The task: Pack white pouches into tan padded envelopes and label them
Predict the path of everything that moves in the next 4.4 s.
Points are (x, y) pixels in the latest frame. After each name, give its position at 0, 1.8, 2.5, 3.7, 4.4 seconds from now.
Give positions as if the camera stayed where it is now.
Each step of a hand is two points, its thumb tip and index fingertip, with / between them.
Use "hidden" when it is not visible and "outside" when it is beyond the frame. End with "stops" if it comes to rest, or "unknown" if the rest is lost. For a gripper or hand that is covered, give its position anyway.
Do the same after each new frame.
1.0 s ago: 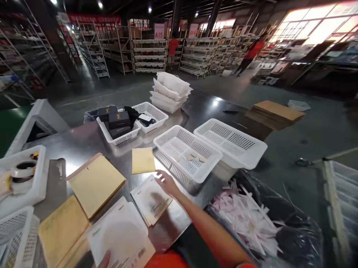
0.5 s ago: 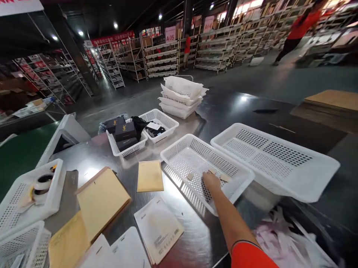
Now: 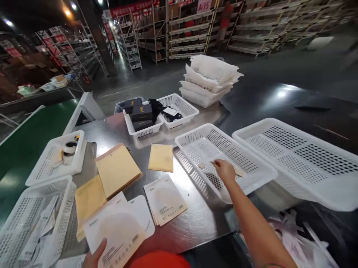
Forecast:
bunch of white pouches: hidden (127, 212) (143, 224) (139, 230) (137, 232)
tan padded envelope: (91, 199) (91, 199) (90, 197) (119, 219) (109, 218)
small tan packet: (214, 163) hidden (145, 231) hidden hidden
right hand: (212, 165)/(211, 166) (133, 240)/(136, 223) (146, 251)/(148, 240) (146, 245)/(147, 246) (142, 239)/(144, 238)

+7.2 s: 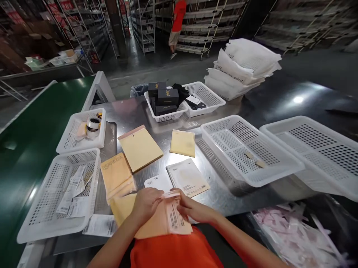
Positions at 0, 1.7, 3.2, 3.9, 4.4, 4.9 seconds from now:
tan padded envelope: (147, 214) (163, 211) (184, 137) stops
bunch of white pouches: hidden hidden (188, 178) (194, 178) (170, 194) (173, 195)
left hand: (163, 196)/(166, 195) (164, 198)/(167, 205) (155, 201)/(153, 202) (168, 201)/(167, 202) (164, 191)/(164, 189) (158, 191)/(159, 191)
right hand: (176, 207)/(167, 195) (168, 202)/(162, 197) unknown

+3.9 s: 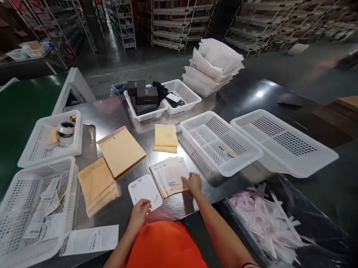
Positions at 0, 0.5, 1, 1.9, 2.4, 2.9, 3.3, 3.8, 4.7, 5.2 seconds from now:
bunch of white pouches: (175, 176) (151, 196) (154, 197) (141, 205) (143, 204) (139, 207) (140, 206) (138, 206) (158, 191) (155, 191)
left hand: (150, 203)/(150, 204) (145, 194)/(146, 191) (139, 196)/(141, 194) (131, 202)/(128, 196) (132, 201)/(129, 198) (128, 205)/(125, 203) (130, 204)/(126, 200) (127, 205)/(124, 201) (136, 197)/(135, 199) (142, 193)/(139, 195)
right hand: (184, 177)/(188, 175) (169, 178)/(171, 177) (173, 177)/(174, 182) (182, 170)/(180, 172) (175, 174)/(179, 171) (183, 172)/(182, 173) (176, 172)/(180, 173) (185, 167)/(184, 169) (168, 190)/(169, 183) (171, 189)/(171, 184)

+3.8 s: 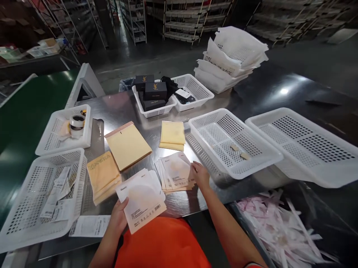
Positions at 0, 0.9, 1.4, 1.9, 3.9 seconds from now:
bunch of white pouches: (141, 200) (163, 187) (159, 186) (143, 190) (156, 195)
left hand: (130, 198)/(128, 194) (139, 191)/(138, 193) (145, 188)/(142, 190) (136, 188)/(136, 182) (154, 193)/(148, 189)
right hand: (191, 166)/(189, 168) (171, 187)/(173, 181) (175, 187)/(175, 181) (158, 193)/(157, 182) (221, 155)/(221, 156)

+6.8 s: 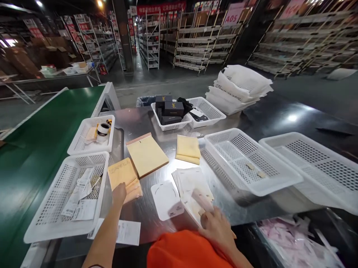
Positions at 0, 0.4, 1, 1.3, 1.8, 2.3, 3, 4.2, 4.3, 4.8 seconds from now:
bunch of white pouches: (199, 204) (192, 199) (177, 209) (175, 209) (178, 214) (183, 210) hidden hidden hidden hidden
tan padded envelope: (123, 176) (141, 190) (149, 206) (149, 200) (163, 194) (169, 189) (159, 198) (161, 214) (157, 208) (187, 208)
left hand: (125, 187)/(124, 188) (155, 191)/(153, 193) (165, 213)/(167, 213) (163, 206)/(165, 209) (169, 211)/(171, 212) (176, 206)/(178, 205) (186, 219)/(189, 216) (195, 198)/(198, 202) (186, 194)/(191, 197) (186, 198)/(190, 205)
right hand: (204, 227)/(203, 219) (197, 218)/(198, 209) (183, 217)/(186, 218) (188, 218)/(184, 219) (190, 218)/(190, 221) (186, 210)/(185, 211) (186, 215)/(181, 190) unknown

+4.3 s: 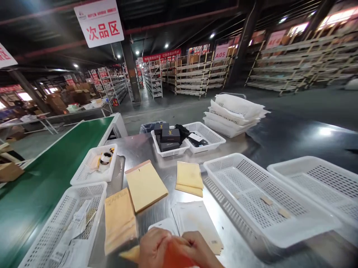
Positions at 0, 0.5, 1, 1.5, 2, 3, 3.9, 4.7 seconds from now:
tan padded envelope: (140, 255) (169, 259) (151, 234) (173, 248) (187, 176) stops
bunch of white pouches: hidden hidden hidden hidden (195, 224) (175, 241) (172, 250) (168, 257)
left hand: (167, 238)/(174, 242) (167, 243)/(173, 254) (131, 219)/(132, 222) (164, 248)/(167, 247) (152, 255)/(151, 258) (168, 242)/(167, 237) (163, 242)/(164, 242) (159, 251)/(151, 242)
right hand: (175, 247)/(192, 252) (179, 246)/(173, 234) (193, 239)/(191, 218) (188, 240)/(182, 233) (201, 194)/(205, 192) (199, 230)/(202, 229) (213, 224)/(216, 230) (211, 226)/(213, 232)

